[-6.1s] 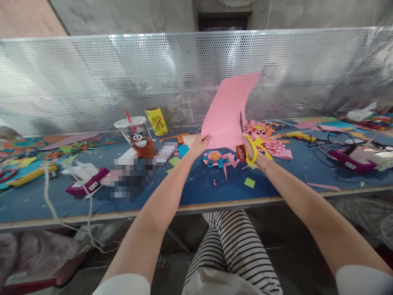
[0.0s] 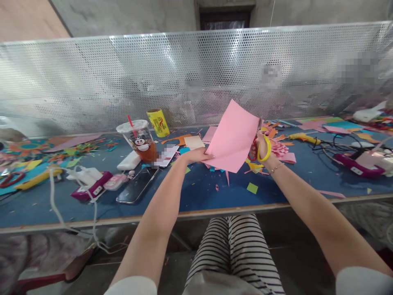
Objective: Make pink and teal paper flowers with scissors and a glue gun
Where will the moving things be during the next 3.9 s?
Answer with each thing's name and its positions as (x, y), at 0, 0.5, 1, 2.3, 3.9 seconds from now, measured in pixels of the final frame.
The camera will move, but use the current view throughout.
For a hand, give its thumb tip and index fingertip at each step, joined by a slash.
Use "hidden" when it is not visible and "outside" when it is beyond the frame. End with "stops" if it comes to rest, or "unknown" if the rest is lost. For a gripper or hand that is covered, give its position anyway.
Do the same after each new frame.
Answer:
large pink paper sheet: (233, 137) (226, 141) (192, 125) (215, 132) (215, 132)
yellow and red scissors: (260, 142) (264, 138) (268, 135) (264, 146) (264, 146)
pink paper strip: hidden hidden (244, 140) (244, 145) (210, 156)
left hand: (216, 159)/(211, 159) (209, 160)/(205, 161) (192, 143)/(189, 147) (206, 153)/(213, 153) (211, 143)/(210, 138)

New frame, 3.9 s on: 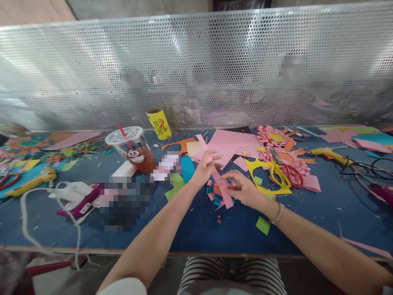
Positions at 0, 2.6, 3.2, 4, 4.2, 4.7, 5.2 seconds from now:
yellow and red scissors: (282, 170) hidden (253, 172) (255, 169) (254, 171) stops
pink paper strip: (216, 175) (220, 155) (219, 157) (222, 149) (221, 151) stops
left hand: (218, 161)/(217, 153) (210, 160)/(207, 161) (208, 165)/(206, 166) (208, 156)/(206, 157) stops

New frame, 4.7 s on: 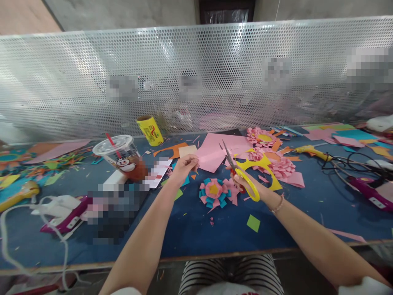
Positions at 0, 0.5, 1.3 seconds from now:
right hand: (233, 177)/(227, 170) (233, 173)/(229, 171) (234, 168)/(234, 174)

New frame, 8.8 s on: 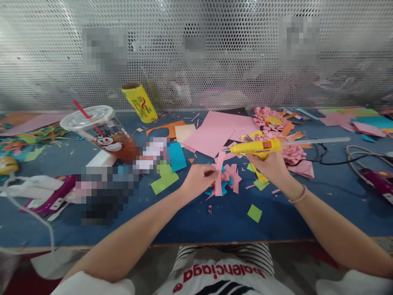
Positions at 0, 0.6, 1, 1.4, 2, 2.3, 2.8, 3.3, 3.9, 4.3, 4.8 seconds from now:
pink paper strip: (219, 174) (219, 173) (219, 172) (220, 171) (216, 165) (218, 167) (217, 170) (226, 173) (226, 174) (225, 174) (227, 171)
left hand: (219, 172)/(217, 182) (219, 173)/(218, 182) (219, 172)/(217, 182) (220, 171)/(219, 177) (218, 166)/(217, 171) (221, 169)/(218, 173) (219, 166)/(216, 170) (221, 176)/(223, 181) (220, 175)/(223, 183) (224, 173)/(225, 173) (227, 175)/(222, 177)

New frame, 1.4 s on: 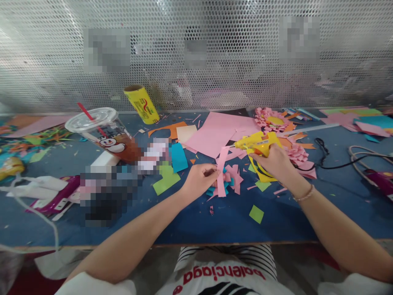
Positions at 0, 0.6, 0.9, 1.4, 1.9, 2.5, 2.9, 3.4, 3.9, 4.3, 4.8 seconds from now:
pink paper strip: (221, 171) (217, 166) (219, 168) (219, 170) (227, 174) (227, 175) (227, 174) (229, 172) (229, 170) (228, 170) (214, 170)
yellow hot glue gun: (259, 143) (259, 151) stops
left hand: (221, 172)/(221, 178) (219, 167)/(218, 171) (222, 169)/(219, 173) (220, 167)/(218, 171) (222, 176)/(224, 181) (221, 175)/(224, 183) (225, 174)/(226, 174) (229, 175)/(223, 178) (227, 173)/(221, 176) (226, 173)/(221, 175) (219, 167)/(214, 169)
right hand: (251, 153)/(258, 149) (243, 166)/(240, 156) (230, 184)/(222, 184) (228, 190)/(223, 193) (230, 173)/(234, 177) (227, 173)/(234, 171) (228, 172)/(232, 171) (232, 169)/(235, 169) (232, 168)/(236, 168) (231, 167)/(233, 165) (253, 160)/(263, 157)

